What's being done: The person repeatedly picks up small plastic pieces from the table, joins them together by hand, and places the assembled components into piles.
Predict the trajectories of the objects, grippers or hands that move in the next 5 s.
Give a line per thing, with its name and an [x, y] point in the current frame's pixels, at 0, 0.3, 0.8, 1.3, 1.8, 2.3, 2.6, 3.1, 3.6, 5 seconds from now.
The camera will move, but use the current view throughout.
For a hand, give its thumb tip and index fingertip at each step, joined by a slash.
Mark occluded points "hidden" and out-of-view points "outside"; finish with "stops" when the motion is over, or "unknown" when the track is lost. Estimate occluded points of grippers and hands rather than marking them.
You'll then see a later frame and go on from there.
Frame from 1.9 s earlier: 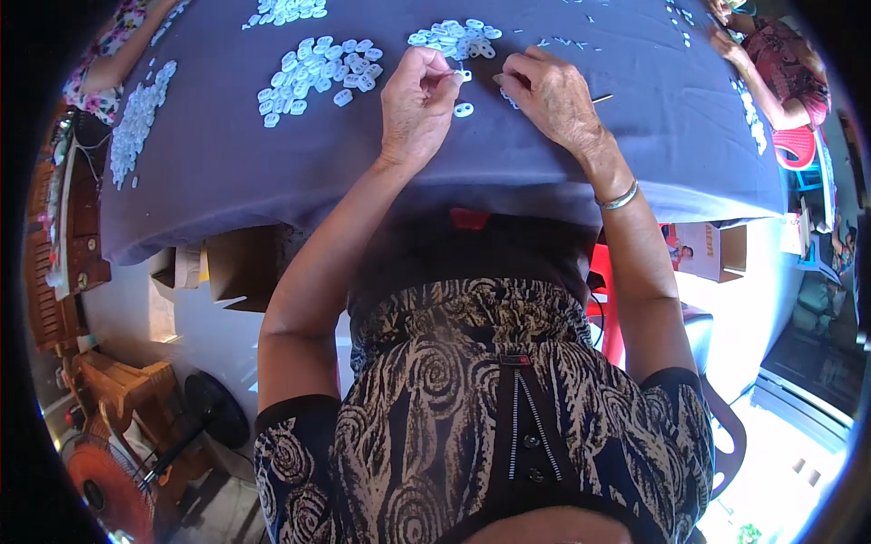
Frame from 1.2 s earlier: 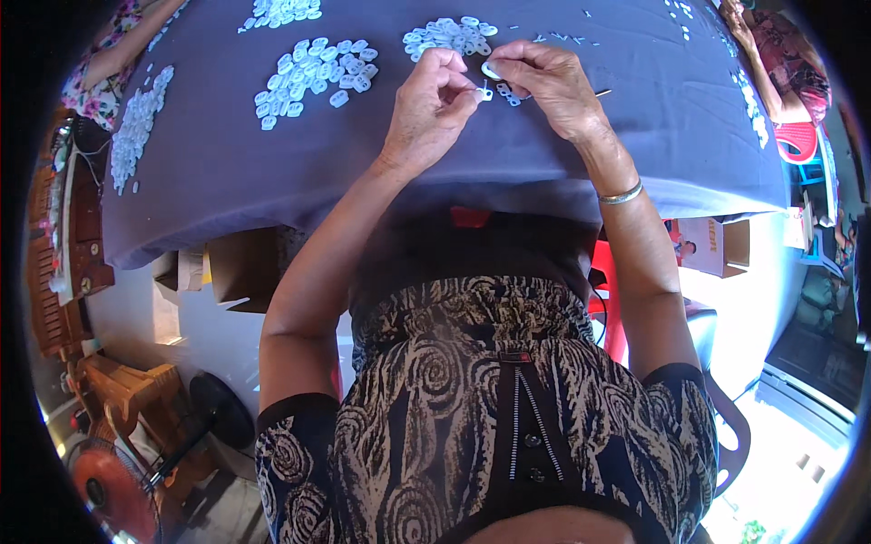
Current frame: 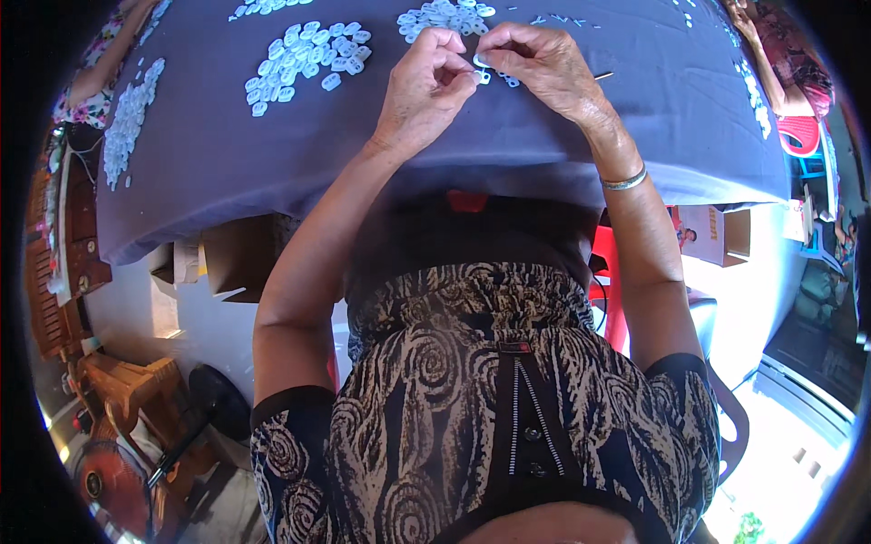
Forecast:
left hand: [472, 78]/[460, 51] [476, 80]/[464, 53] [471, 76]/[459, 50] [468, 73]/[452, 49] [471, 64]/[458, 39] [472, 64]/[465, 45] [462, 60]/[462, 39] [398, 46]/[456, 50] [383, 45]/[431, 50] [331, 34]/[326, 32]
right hand: [489, 57]/[480, 51] [489, 59]/[481, 52] [484, 61]/[479, 56] [480, 77]/[476, 54] [475, 81]/[473, 49] [468, 84]/[478, 58] [463, 85]/[479, 63] [427, 106]/[424, 82] [417, 100]/[414, 74] [424, 85]/[437, 76]

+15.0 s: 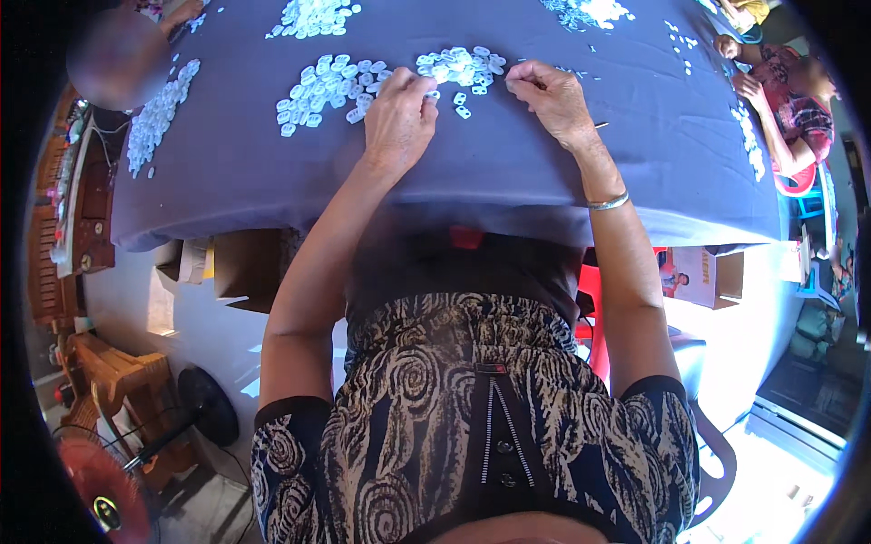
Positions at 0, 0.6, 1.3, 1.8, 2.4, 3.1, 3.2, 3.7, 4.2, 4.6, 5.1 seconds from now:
white two-hole plastic piece: [463, 112] [462, 111] [466, 111] [462, 102] [460, 100] [471, 113] [473, 114] [474, 116] [468, 115] [470, 113] [428, 87]
left hand: [428, 103]/[433, 87] [457, 110]/[466, 101] [460, 107]/[458, 102] [462, 105]/[459, 92] [457, 104]/[452, 81] [465, 115]/[460, 84] [466, 115]/[461, 84] [466, 116]/[460, 83] [465, 115]/[449, 83] [464, 114]/[450, 84] [426, 93]/[407, 66]
right hand: [510, 83]/[508, 80] [508, 82]/[509, 81] [483, 105]/[477, 97] [476, 100]/[470, 95] [472, 100]/[466, 93] [479, 95]/[472, 95] [478, 98]/[471, 98] [476, 103]/[473, 97] [473, 102]/[473, 99] [479, 81]/[482, 97] [491, 84]/[490, 83]

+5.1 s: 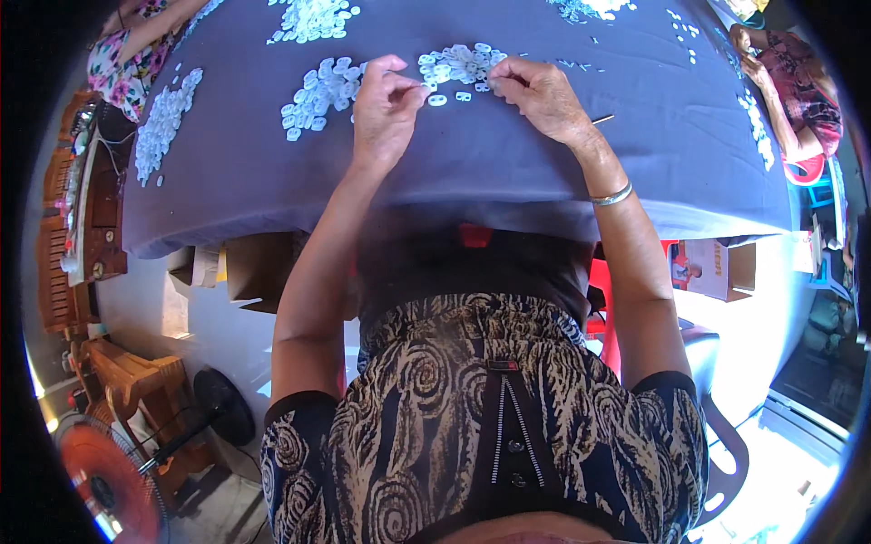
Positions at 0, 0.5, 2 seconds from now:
white two-hole plastic piece: [463, 95] [460, 98] [488, 110]
right hand: [493, 82]/[493, 81] [470, 92]/[470, 84] [492, 97]/[487, 91]

